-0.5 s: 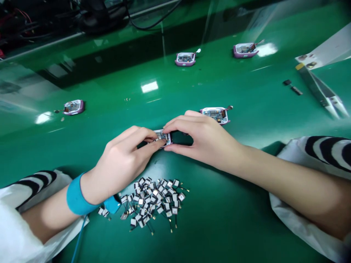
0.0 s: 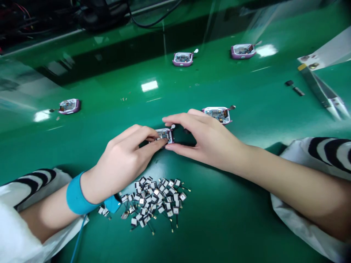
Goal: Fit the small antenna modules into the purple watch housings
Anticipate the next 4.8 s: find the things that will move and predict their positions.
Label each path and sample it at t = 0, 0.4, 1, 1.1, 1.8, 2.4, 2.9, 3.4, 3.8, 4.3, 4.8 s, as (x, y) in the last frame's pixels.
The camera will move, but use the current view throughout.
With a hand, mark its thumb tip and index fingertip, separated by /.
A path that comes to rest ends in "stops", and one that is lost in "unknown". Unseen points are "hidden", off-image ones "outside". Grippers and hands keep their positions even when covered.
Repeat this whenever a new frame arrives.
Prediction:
purple watch housing: (163, 137) (157, 140) (156, 140) (157, 140) (152, 142) (150, 145) (136, 152) (141, 152) (134, 158) (130, 155) (116, 157)
black plastic pry tool: (186, 131) (198, 118) (182, 131) (179, 134) (173, 143) (175, 137) (183, 121) (179, 128) (174, 135) (168, 144) (174, 130)
left hand: (161, 147)/(165, 143) (159, 148)/(165, 142) (156, 147)/(162, 144) (156, 147)/(161, 146) (156, 145)/(161, 148) (157, 144)/(160, 150) (145, 145)/(153, 122) (157, 160)/(163, 118) (159, 164)/(158, 114) (161, 161)/(152, 118) (159, 166)/(141, 119)
right hand: (170, 144)/(165, 123) (183, 121)/(168, 107) (174, 138)/(173, 135) (169, 143)/(173, 139) (168, 143)/(169, 150) (167, 143)/(172, 146) (174, 125)/(172, 127) (162, 149)/(164, 148) (160, 143)/(164, 146) (163, 136)/(153, 137) (153, 138)/(150, 137)

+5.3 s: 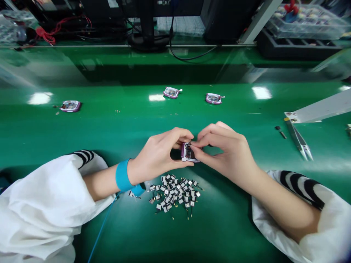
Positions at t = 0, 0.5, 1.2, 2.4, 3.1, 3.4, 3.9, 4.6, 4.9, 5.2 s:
purple watch housing: (190, 153) (189, 153) (183, 151) (115, 108) stops
purple watch housing: (171, 93) (171, 93) (171, 93) (176, 142) (186, 151) (187, 152) (193, 159) (193, 152) (187, 144) (187, 145)
black plastic pry tool: (211, 147) (210, 152) hidden hidden hidden hidden hidden (218, 144) (206, 141) (206, 141)
small antenna module with wire: hidden hidden hidden (130, 197) (137, 184) (139, 181) (165, 179) (189, 150) (187, 145) (187, 145)
left hand: (194, 166)/(192, 141) (196, 167)/(192, 139) (192, 162)/(187, 139) (132, 202)/(135, 187) (141, 186)/(134, 186) (142, 183)/(131, 182) (167, 186)/(159, 176) (187, 154)/(190, 153) (186, 149)/(188, 149) (185, 147)/(187, 149)
right hand: (193, 147)/(197, 151) (192, 150)/(197, 153) (189, 144)/(191, 146) (179, 147)/(173, 127) (190, 161)/(188, 141) (192, 160)/(191, 142) (173, 198)/(172, 180) (196, 158)/(196, 137) (188, 151)/(187, 133) (188, 151)/(188, 135)

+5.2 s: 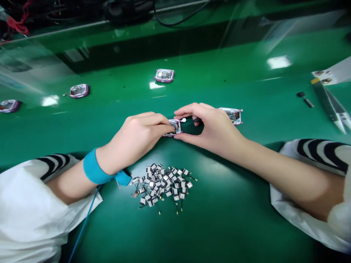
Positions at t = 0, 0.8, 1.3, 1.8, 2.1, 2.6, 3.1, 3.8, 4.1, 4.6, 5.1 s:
black plastic pry tool: (196, 121) (196, 120) (196, 120) (197, 121) (197, 120) (201, 111) (193, 118) (189, 125) (194, 122) (192, 124) (187, 126)
left hand: (169, 131)/(174, 133) (171, 133)/(175, 129) (172, 135)/(176, 129) (172, 135)/(175, 129) (173, 134)/(174, 130) (173, 134)/(176, 131) (172, 133)/(172, 134) (171, 132)/(168, 135) (171, 133)/(172, 134) (172, 133)/(168, 136) (172, 133)/(171, 134)
right hand: (175, 136)/(174, 117) (177, 134)/(177, 120) (176, 134)/(177, 121) (177, 134)/(177, 122) (176, 135)/(178, 121) (192, 115)/(183, 111) (184, 123)/(184, 123) (184, 129)/(179, 132) (186, 125)/(188, 128) (185, 125)/(186, 128) (182, 125)/(181, 130)

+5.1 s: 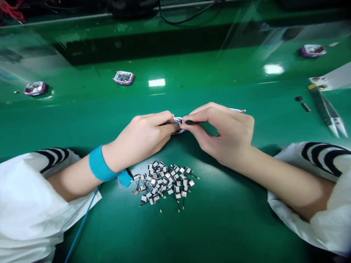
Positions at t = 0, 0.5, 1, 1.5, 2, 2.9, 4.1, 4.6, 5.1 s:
purple watch housing: (176, 126) (177, 125) (171, 136) (173, 138) (177, 131) (179, 128) (178, 124) (178, 128) (178, 134)
black plastic pry tool: (193, 123) (191, 122) (218, 107) hidden hidden hidden hidden hidden hidden
left hand: (176, 130)/(174, 132) (173, 130)/(173, 132) (172, 137)/(180, 120) (173, 148)/(185, 112) (175, 143)/(183, 100) (182, 144)/(178, 102) (187, 146)/(167, 107) (186, 148)/(165, 112) (184, 154)/(163, 112)
right hand: (187, 122)/(186, 127) (185, 122)/(189, 129) (200, 110)/(203, 110) (178, 135)/(178, 138) (187, 124)/(187, 129) (184, 124)/(179, 119) (183, 112)/(183, 115) (183, 119)/(179, 119) (179, 127)/(185, 128)

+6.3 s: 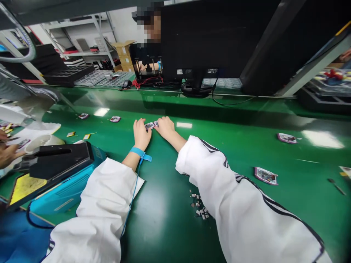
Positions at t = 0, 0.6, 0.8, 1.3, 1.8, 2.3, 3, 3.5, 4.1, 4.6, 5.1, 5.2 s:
purple watch housing: (156, 124) (210, 162) (214, 168) (217, 168) stops
black plastic pry tool: hidden (225, 163) (230, 169) (236, 168) stops
small antenna module with wire: hidden (191, 176) (195, 174) (219, 167) (218, 167) (219, 167) (219, 167) hidden hidden hidden hidden hidden
left hand: (153, 124)/(149, 119) (192, 178)/(189, 177) (194, 176)/(194, 175) (219, 170)/(219, 169) stops
right hand: (154, 127)/(157, 123) (213, 168)/(210, 153) (217, 176)/(216, 163) (224, 164)/(219, 159) (220, 173)/(218, 158) (221, 173)/(219, 160) (221, 173)/(220, 162) stops

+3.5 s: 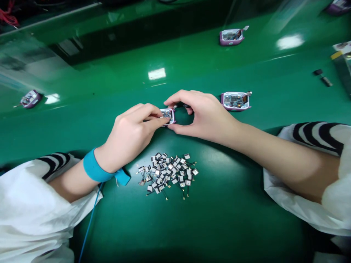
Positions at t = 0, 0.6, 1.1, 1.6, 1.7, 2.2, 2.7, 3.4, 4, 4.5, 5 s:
purple watch housing: (166, 117) (166, 117) (166, 117) (166, 116) (166, 116) (166, 117) (165, 117) (165, 118) (165, 117) (165, 127) (167, 121)
black plastic pry tool: (188, 107) (188, 107) (188, 107) (188, 107) (188, 107) (196, 94) (182, 105) (175, 113) (173, 115) hidden hidden
left hand: (162, 123)/(168, 122) (162, 122)/(168, 123) (163, 122)/(169, 123) (162, 122)/(167, 122) (163, 122)/(167, 122) (165, 122)/(167, 121) (163, 123)/(168, 122) (161, 122)/(166, 123) (160, 121)/(164, 123) (153, 132)/(163, 85) (166, 133)/(165, 96)
right hand: (171, 125)/(166, 109) (171, 125)/(166, 109) (170, 125)/(166, 110) (171, 125)/(167, 109) (171, 125)/(167, 110) (187, 97)/(176, 100) (170, 112)/(175, 110) (169, 114)/(171, 120) (165, 118)/(171, 122) (173, 119)/(176, 120) (171, 120)/(174, 120)

